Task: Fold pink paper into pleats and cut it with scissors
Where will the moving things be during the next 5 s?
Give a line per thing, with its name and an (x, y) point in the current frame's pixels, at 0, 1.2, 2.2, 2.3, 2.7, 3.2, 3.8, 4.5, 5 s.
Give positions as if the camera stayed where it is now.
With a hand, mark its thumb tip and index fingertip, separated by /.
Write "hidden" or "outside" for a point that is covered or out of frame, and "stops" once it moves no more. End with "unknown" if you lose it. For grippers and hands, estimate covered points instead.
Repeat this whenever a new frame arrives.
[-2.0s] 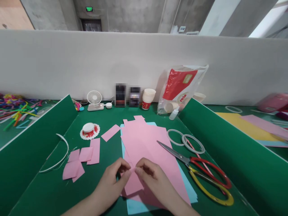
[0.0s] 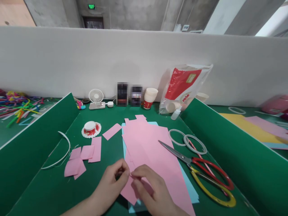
folded pink paper piece: (130, 190) (133, 190) (134, 187) (135, 187) (135, 188) (132, 184) (134, 185) (136, 184) (134, 188)
right hand: (137, 177)/(130, 178) (133, 172)/(136, 178) (133, 171)/(136, 176) (134, 168)/(137, 176) (134, 170)/(137, 176) (134, 171)/(134, 176) (136, 171)/(136, 178) (137, 168)/(137, 175) (136, 172)/(136, 179)

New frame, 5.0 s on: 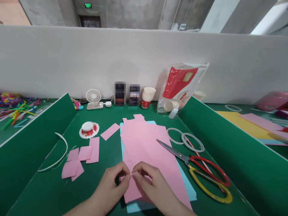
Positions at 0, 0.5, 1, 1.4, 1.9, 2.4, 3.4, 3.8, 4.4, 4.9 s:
folded pink paper piece: (132, 188) (130, 187) (131, 191) (133, 180) (133, 188) (132, 195) (129, 196) (123, 186) (130, 195) (124, 188)
left hand: (130, 174)/(129, 182) (125, 178)/(125, 186) (127, 181)/(128, 189) (127, 167)/(128, 174) (129, 176)/(129, 185) (127, 182)/(129, 190) (125, 179)/(126, 185) (118, 168)/(116, 173) (128, 177)/(128, 185) (122, 172)/(120, 177)
right hand: (134, 172)/(133, 180) (144, 170)/(143, 173) (137, 181)/(136, 184) (138, 168)/(140, 171) (135, 177)/(134, 178) (135, 184)/(134, 185) (133, 180)/(132, 182) (137, 187)/(134, 189) (133, 178)/(133, 180) (136, 186)/(133, 185)

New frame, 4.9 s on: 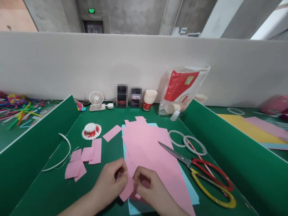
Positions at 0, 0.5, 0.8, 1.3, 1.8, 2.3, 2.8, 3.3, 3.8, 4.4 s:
folded pink paper piece: (127, 188) (119, 169) (132, 190) (135, 194) (133, 193) (130, 188) (128, 181) (136, 185) (140, 180) (135, 191)
left hand: (124, 172)/(123, 177) (119, 158)/(117, 164) (131, 173)/(130, 181) (133, 176)/(133, 186) (131, 173)/(130, 181) (129, 169)/(126, 175) (127, 164)/(125, 171) (134, 170)/(131, 178) (131, 171)/(128, 177) (136, 172)/(131, 181)
right hand: (139, 187)/(136, 185) (140, 182)/(138, 182) (133, 174)/(132, 177) (137, 179)/(140, 186) (136, 176)/(143, 188) (136, 175)/(143, 186) (135, 171)/(143, 180) (136, 166)/(140, 174) (142, 161)/(145, 168) (133, 171)/(133, 177)

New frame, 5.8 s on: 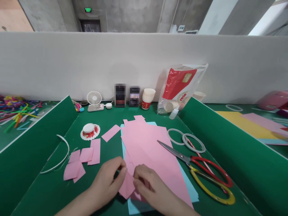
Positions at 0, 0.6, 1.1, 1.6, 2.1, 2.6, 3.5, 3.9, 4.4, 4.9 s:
folded pink paper piece: (127, 186) (127, 188) (127, 187) (124, 165) (133, 164) (131, 166) (132, 167) (134, 167) (130, 174) (131, 168)
left hand: (126, 167)/(125, 178) (126, 165)/(122, 174) (126, 163)/(122, 172) (119, 152)/(119, 158) (133, 175)/(130, 153) (123, 171)/(131, 155) (124, 163)/(131, 165) (123, 170)/(134, 166) (141, 192)/(132, 160) (129, 168)/(130, 156)
right hand: (136, 179)/(141, 187) (137, 180)/(144, 185) (138, 181)/(146, 186) (131, 171)/(131, 168) (138, 162)/(146, 171) (135, 165)/(143, 174) (136, 165)/(131, 157) (137, 172)/(134, 161) (135, 172)/(128, 167) (136, 164)/(133, 166)

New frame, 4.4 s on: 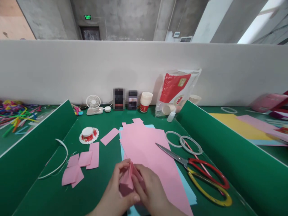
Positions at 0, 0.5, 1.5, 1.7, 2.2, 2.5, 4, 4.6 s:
folded pink paper piece: (129, 177) (130, 172) (129, 167) (130, 167) (131, 171) (131, 183) (130, 181) (132, 171)
left hand: (139, 195)/(131, 164) (127, 171)/(129, 159) (124, 161)/(129, 154) (127, 165)/(127, 154) (134, 176)/(136, 167) (129, 174)/(132, 171) (130, 169)/(125, 173) (133, 172)/(135, 164)
right hand: (133, 175)/(127, 170) (135, 167)/(132, 169) (137, 161)/(139, 164) (135, 162)/(135, 161) (136, 162)/(139, 165) (139, 173)/(136, 170) (132, 174)/(132, 178) (135, 165)/(133, 166)

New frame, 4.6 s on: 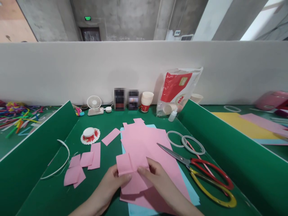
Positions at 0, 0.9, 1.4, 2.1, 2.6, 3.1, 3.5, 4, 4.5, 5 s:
folded pink paper piece: (133, 172) (132, 182) (132, 179) (128, 168) (127, 166) (128, 167) (128, 163) (128, 163) (135, 177) (131, 179)
left hand: (134, 172)/(137, 164) (132, 170)/(138, 163) (131, 169)/(130, 171) (127, 164)/(129, 154) (129, 164)/(130, 152) (131, 172)/(134, 158) (127, 163)/(130, 157) (127, 163)/(130, 159) (134, 173)/(137, 171) (131, 168)/(123, 176)
right hand: (137, 165)/(134, 166) (135, 173)/(136, 178) (137, 172)/(148, 177) (133, 172)/(138, 176) (133, 175)/(132, 174) (134, 170)/(137, 178) (133, 169)/(138, 176) (135, 167)/(138, 175) (142, 162)/(145, 164) (136, 169)/(146, 175)

